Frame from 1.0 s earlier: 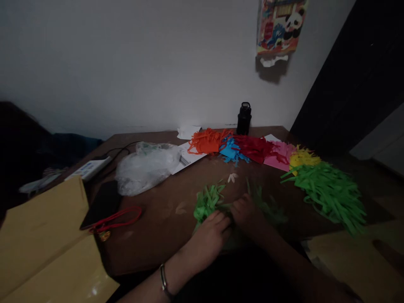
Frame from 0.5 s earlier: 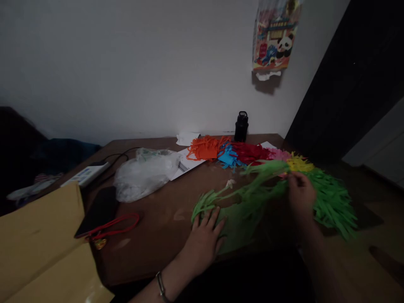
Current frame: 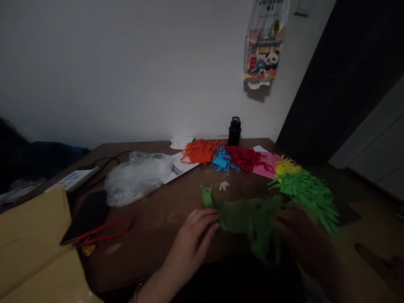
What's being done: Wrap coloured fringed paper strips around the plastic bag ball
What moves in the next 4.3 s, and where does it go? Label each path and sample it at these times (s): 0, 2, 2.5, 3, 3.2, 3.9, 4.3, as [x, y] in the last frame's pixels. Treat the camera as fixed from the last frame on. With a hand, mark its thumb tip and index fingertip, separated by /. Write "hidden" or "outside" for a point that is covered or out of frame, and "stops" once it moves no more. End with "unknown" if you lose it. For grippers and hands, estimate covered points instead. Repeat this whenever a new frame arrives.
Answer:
green fringed paper sheet: [243, 217] hidden hidden hidden [202, 237] [202, 250] [202, 257]
left hand: [217, 227]/[224, 220] [166, 198]/[175, 190] [158, 184]/[157, 183] [181, 226]/[185, 227] [192, 240]/[198, 238] [200, 249]/[202, 251] [201, 253]/[203, 258]

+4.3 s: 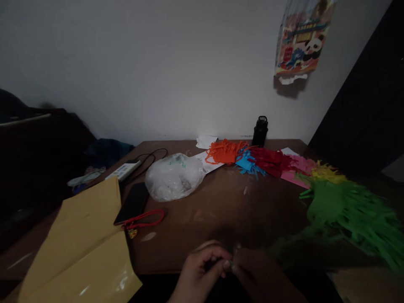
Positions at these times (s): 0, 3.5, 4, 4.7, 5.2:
green fringed paper sheet: [230, 264] [191, 198] stops
green fringed paper sheet: hidden [264, 199] [252, 191] [244, 214] [242, 224]
left hand: [230, 260]/[232, 265] [156, 199]/[152, 191] [220, 219]/[237, 211] [232, 238]/[231, 243] [244, 282]/[257, 250]
right hand: [235, 264]/[236, 278] [268, 182]/[272, 180] [247, 215]/[247, 213] [262, 239]/[253, 228] [251, 255]/[239, 247]

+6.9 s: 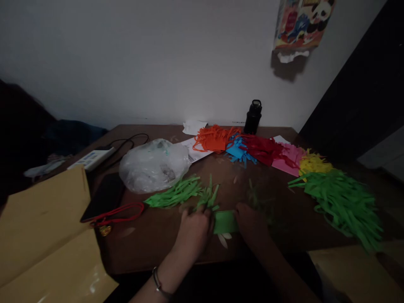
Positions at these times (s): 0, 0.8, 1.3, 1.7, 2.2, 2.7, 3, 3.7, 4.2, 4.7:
green fringed paper sheet: [225, 221] [229, 219] [225, 228] [230, 228] [233, 234] [229, 231] [230, 234] [232, 250] [232, 257] [231, 243]
left hand: [211, 216]/[210, 219] [215, 228]/[221, 220] [200, 240]/[213, 227] [213, 240]/[217, 241] [221, 244]/[226, 247] [212, 227]/[212, 228] [220, 244]/[227, 241] [216, 247]/[220, 254] [221, 262]/[230, 262] [216, 245]/[221, 251]
right hand: [236, 211]/[237, 215] [231, 234]/[229, 237] [239, 240]/[234, 243] [244, 241]/[236, 236] [247, 241]/[242, 244] [244, 218]/[246, 223] [242, 240]/[235, 235] [250, 244]/[249, 252] [249, 259]/[238, 260] [243, 239]/[241, 247]

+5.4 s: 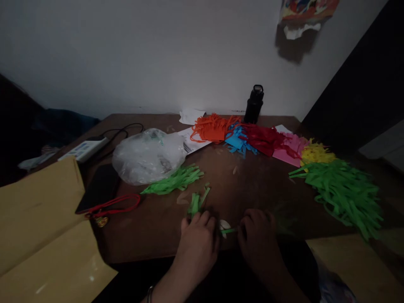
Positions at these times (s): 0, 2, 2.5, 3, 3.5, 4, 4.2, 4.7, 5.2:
green fringed paper sheet: [229, 231] hidden hidden hidden [206, 244] [209, 254] stops
left hand: [212, 233]/[216, 230] [164, 207]/[172, 210] [164, 168]/[164, 171] [181, 219]/[187, 213] [196, 251]/[200, 242] [208, 257]/[210, 253] [209, 254]/[209, 255] [209, 256]/[210, 255] [209, 259]/[209, 256]

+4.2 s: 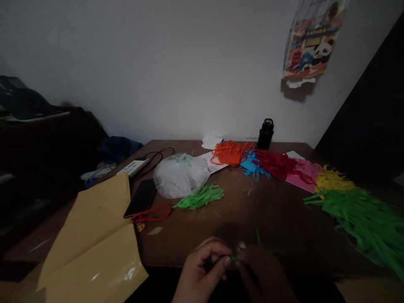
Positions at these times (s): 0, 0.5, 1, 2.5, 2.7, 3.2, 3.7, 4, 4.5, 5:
green fringed paper sheet: [233, 258] [233, 261] [231, 262] [229, 262] [230, 263] [231, 268] stops
left hand: [232, 255]/[231, 259] [231, 259]/[231, 262] [232, 262]/[230, 262] [226, 259]/[225, 265] [229, 262]/[228, 265] [227, 266]/[228, 272] [224, 270]/[227, 281] [225, 270]/[227, 281] [227, 269]/[227, 278] [219, 273]/[224, 281]
right hand: [243, 264]/[238, 266] [240, 271]/[232, 263] [241, 270]/[234, 268] [240, 276]/[231, 264] [238, 273]/[230, 267] [235, 272]/[234, 272] [233, 273]/[234, 281] [235, 273]/[235, 277] [240, 272]/[239, 281] [241, 275]/[236, 275]

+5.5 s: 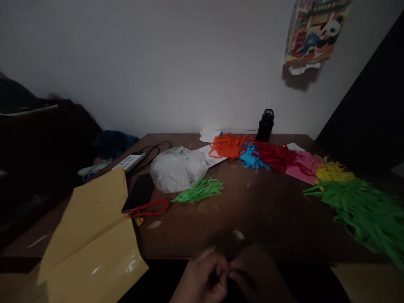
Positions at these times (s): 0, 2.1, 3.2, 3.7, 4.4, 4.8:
pile of green fringed paper: [364, 210] outside [400, 211] outside stops
right hand: [237, 274]/[234, 273] [391, 221]/[371, 205] [373, 184]/[363, 182] [325, 183]/[321, 184] [321, 183]/[321, 185] [325, 181]/[321, 185]

